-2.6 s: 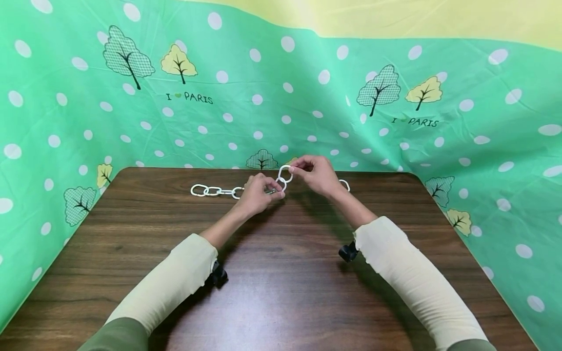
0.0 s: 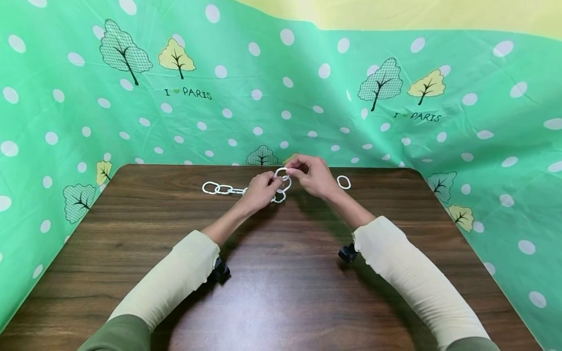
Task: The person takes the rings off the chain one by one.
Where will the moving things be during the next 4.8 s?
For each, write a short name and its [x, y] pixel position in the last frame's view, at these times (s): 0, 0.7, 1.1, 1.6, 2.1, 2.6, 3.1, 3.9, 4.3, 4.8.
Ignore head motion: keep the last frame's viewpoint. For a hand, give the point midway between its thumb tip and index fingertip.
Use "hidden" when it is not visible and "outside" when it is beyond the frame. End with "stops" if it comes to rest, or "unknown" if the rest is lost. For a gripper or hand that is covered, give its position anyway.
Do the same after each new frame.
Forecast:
white plastic chain: [244, 191] [251, 193] [251, 193] [260, 193] stops
white plastic ring: [283, 175] [284, 172] [286, 169] [284, 169] [284, 169] [289, 168] [290, 170] [298, 172] [307, 179] [314, 188]
right hand: [295, 169] [297, 167] [300, 165] [297, 165] [297, 165] [301, 163] [300, 163] [308, 165] [318, 173] [325, 180]

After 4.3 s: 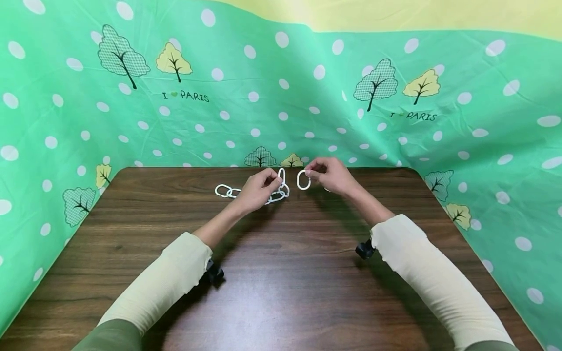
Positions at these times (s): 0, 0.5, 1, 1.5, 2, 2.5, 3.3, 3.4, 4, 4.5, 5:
white plastic ring: [304, 179] [312, 188] stops
right hand: [315, 173] [323, 180] [327, 178] [328, 178] [316, 177] [310, 173] [297, 172] [297, 172] [296, 169] stops

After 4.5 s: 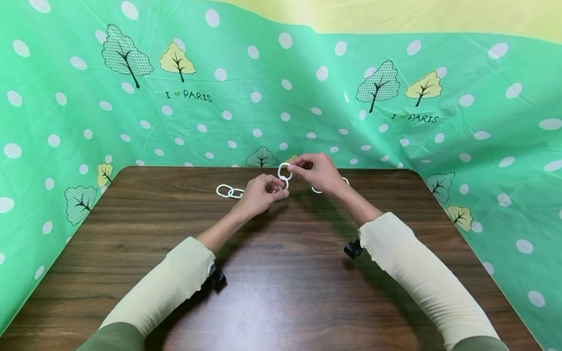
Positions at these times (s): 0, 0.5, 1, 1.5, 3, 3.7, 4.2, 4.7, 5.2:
white plastic ring: [284, 171] [286, 170] [286, 173] [283, 176] [287, 170] [298, 179] [302, 185] stops
left hand: [294, 189] [293, 190] [289, 186] [288, 184] [290, 183] [286, 181] stops
right hand: [297, 167] [297, 167] [297, 169] [295, 173] [299, 164] [310, 172] [314, 178] [315, 180] [307, 176]

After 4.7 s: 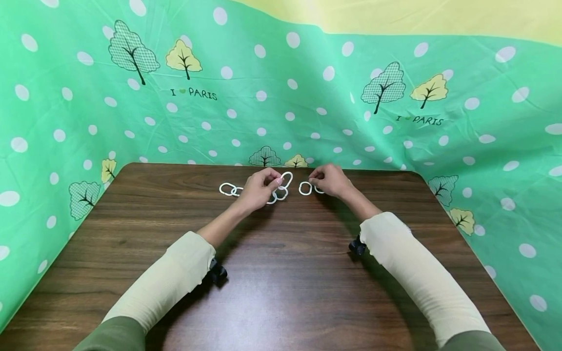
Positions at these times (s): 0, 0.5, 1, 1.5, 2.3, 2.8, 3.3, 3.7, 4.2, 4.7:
left hand: [290, 180] [291, 179] [290, 179] [289, 177] [288, 177] [289, 183] [295, 194] [295, 193] [291, 187] [292, 185]
right hand: [318, 180] [310, 176] [302, 169] [298, 172] [297, 171] [298, 168] [299, 168] [301, 166] [301, 169] [300, 172]

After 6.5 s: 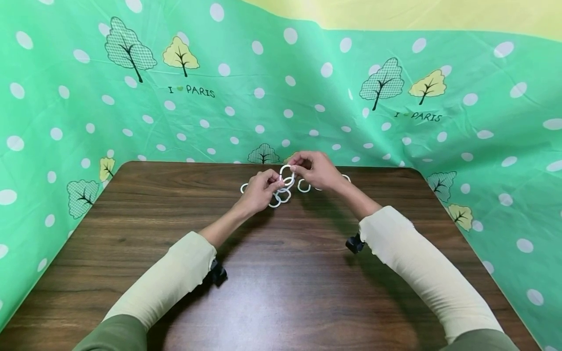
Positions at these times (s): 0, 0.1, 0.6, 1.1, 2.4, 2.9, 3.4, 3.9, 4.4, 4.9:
white plastic ring: [287, 174] [287, 174] [290, 168] [295, 175] [290, 187] stops
white plastic ring: hidden hidden [283, 183] [280, 179] [283, 178] [283, 177] [283, 176] [282, 174] stops
left hand: [291, 184] [291, 184] [287, 182] [284, 177] [286, 176] [286, 174] [286, 174] [283, 174] [285, 188] [291, 193]

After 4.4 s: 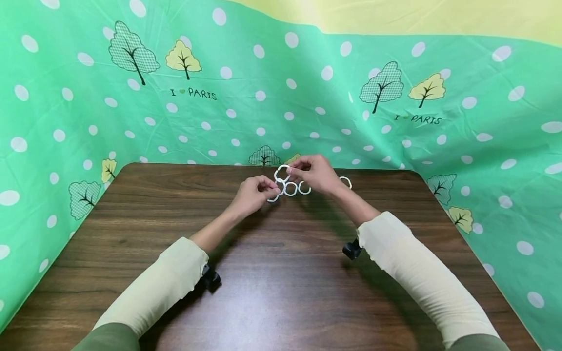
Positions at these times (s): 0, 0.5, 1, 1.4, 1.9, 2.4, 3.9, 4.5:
white plastic ring: [282, 174] [281, 173] [281, 175] [276, 176] [273, 176] [272, 178] [301, 203] [304, 204]
left hand: [286, 190] [291, 194] [283, 187] [276, 181] [273, 176] stops
right hand: [296, 170] [294, 169] [294, 171] [287, 172] [283, 173] [283, 174] [310, 197] [315, 199]

